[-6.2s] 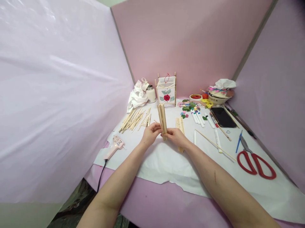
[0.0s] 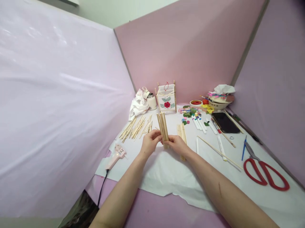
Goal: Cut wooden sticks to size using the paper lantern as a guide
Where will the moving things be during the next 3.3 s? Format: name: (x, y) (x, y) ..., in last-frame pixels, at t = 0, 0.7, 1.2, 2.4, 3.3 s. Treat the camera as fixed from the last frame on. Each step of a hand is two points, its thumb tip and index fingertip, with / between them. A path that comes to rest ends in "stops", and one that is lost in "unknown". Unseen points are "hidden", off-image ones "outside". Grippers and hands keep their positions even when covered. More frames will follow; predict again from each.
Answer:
left hand: (163, 136)/(163, 134) (168, 130)/(169, 129) (167, 130)/(167, 128) (164, 137)/(166, 130) (134, 131)/(135, 131)

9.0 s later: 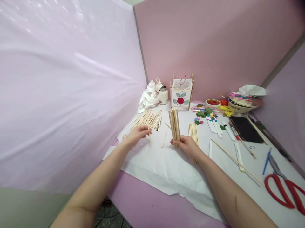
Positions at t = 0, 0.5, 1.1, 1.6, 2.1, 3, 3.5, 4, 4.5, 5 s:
bundle of wooden sticks: (175, 127) (177, 126) (175, 128) (173, 128) (156, 132) (164, 137) (157, 134) (158, 137) (164, 136) (164, 132)
white paper sheet: (151, 95) (151, 95) (151, 95) (151, 95) (151, 95) (144, 92) (147, 84) (177, 103) (188, 143) (191, 145)
single wooden stick: (142, 132) (170, 126) hidden hidden hidden hidden hidden hidden hidden hidden
left hand: (152, 131)/(151, 131) (172, 140)/(174, 138) (173, 141)/(175, 142) (178, 139)/(179, 130) (167, 134)/(169, 134) (164, 141)/(170, 141) (161, 137)/(165, 139) (165, 134)/(165, 137) (174, 138)/(170, 141) (176, 141)/(171, 139)
right hand: (175, 142)/(171, 143) (174, 141)/(171, 140) (174, 143)/(171, 143) (173, 143)/(172, 145) (176, 145)/(173, 135) (143, 95)/(142, 93) (149, 72)/(148, 69) (189, 86)/(190, 79) (208, 130)/(210, 121) (213, 141)/(226, 128)

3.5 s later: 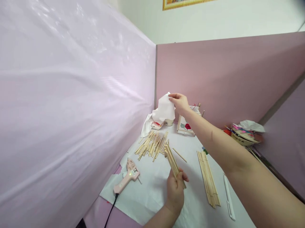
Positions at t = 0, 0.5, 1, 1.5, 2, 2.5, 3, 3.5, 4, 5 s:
bundle of wooden sticks: (174, 165) (175, 169) (184, 169) (184, 164) (186, 166) (182, 156) (183, 155) (183, 156) (183, 155) (202, 157)
white paper sheet: (165, 109) (211, 140) (216, 183) (214, 183) (212, 187) (204, 173) (204, 174) (203, 174) (203, 174) (249, 156)
left hand: (180, 171)/(183, 172) (185, 168)/(182, 170) (198, 175)/(189, 175) (198, 177)/(191, 173) (195, 179)/(189, 172) (189, 166)/(185, 163) (185, 167)/(183, 162) (185, 166)/(182, 162) (184, 166)/(183, 161) (211, 167)/(208, 174)
right hand: (169, 99)/(168, 96) (226, 126)/(225, 119) (236, 170)/(231, 157) (238, 182)/(246, 166) (235, 187)/(230, 170) (226, 174)/(224, 162) (226, 176)/(223, 164) (226, 176)/(223, 165) (228, 175)/(224, 164) (220, 166)/(212, 152)

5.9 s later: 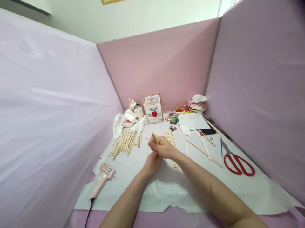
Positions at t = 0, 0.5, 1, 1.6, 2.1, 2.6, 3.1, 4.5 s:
left hand: (162, 155)/(165, 158) (161, 154)/(164, 157) (161, 154)/(163, 154) (160, 153)/(162, 153) (162, 152)/(162, 152) (161, 152)/(162, 151) (161, 153)/(161, 151) (162, 155)/(164, 152)
right hand: (148, 142)/(154, 148) (151, 143)/(152, 141) (157, 141)/(159, 146) (158, 142)/(159, 146) (160, 146)/(159, 150) (160, 144)/(160, 148) (160, 143)/(160, 146) (156, 140)/(156, 141)

